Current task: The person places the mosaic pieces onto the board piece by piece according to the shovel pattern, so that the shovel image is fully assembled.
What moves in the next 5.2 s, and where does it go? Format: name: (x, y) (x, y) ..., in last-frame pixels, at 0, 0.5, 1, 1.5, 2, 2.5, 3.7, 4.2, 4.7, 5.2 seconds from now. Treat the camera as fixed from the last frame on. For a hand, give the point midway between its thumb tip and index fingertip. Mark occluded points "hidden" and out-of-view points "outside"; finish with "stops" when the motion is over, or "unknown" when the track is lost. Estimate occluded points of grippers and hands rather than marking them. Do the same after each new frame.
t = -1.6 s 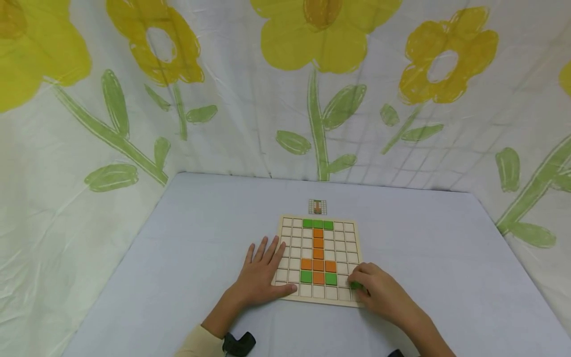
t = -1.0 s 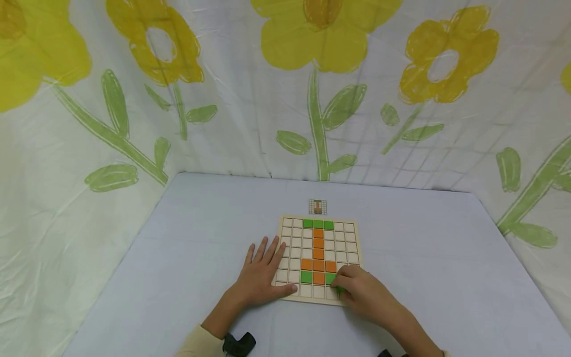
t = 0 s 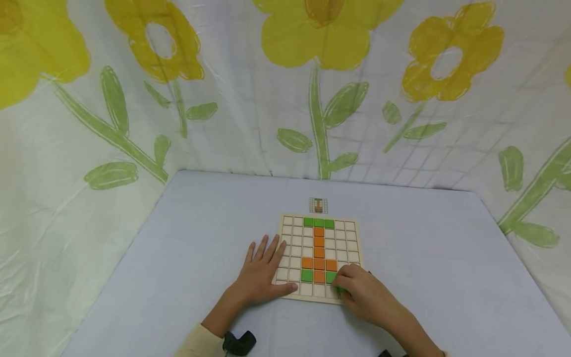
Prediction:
green square tile: (340, 290) (334, 291) (321, 295) (316, 292) hidden hidden (317, 290) stops
right hand: (335, 292) (329, 295) (315, 299) (310, 297) (309, 296) (311, 297) stops

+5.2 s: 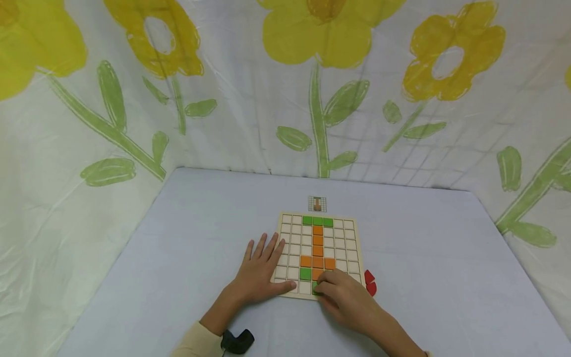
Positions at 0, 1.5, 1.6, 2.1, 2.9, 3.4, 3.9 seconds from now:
red quarter-circle tile: (368, 276) (368, 276) (368, 276) (369, 275) (369, 275) (370, 274) (344, 281)
right hand: (313, 297) (314, 299) (316, 298) (351, 281) (364, 278) (366, 277) (338, 285)

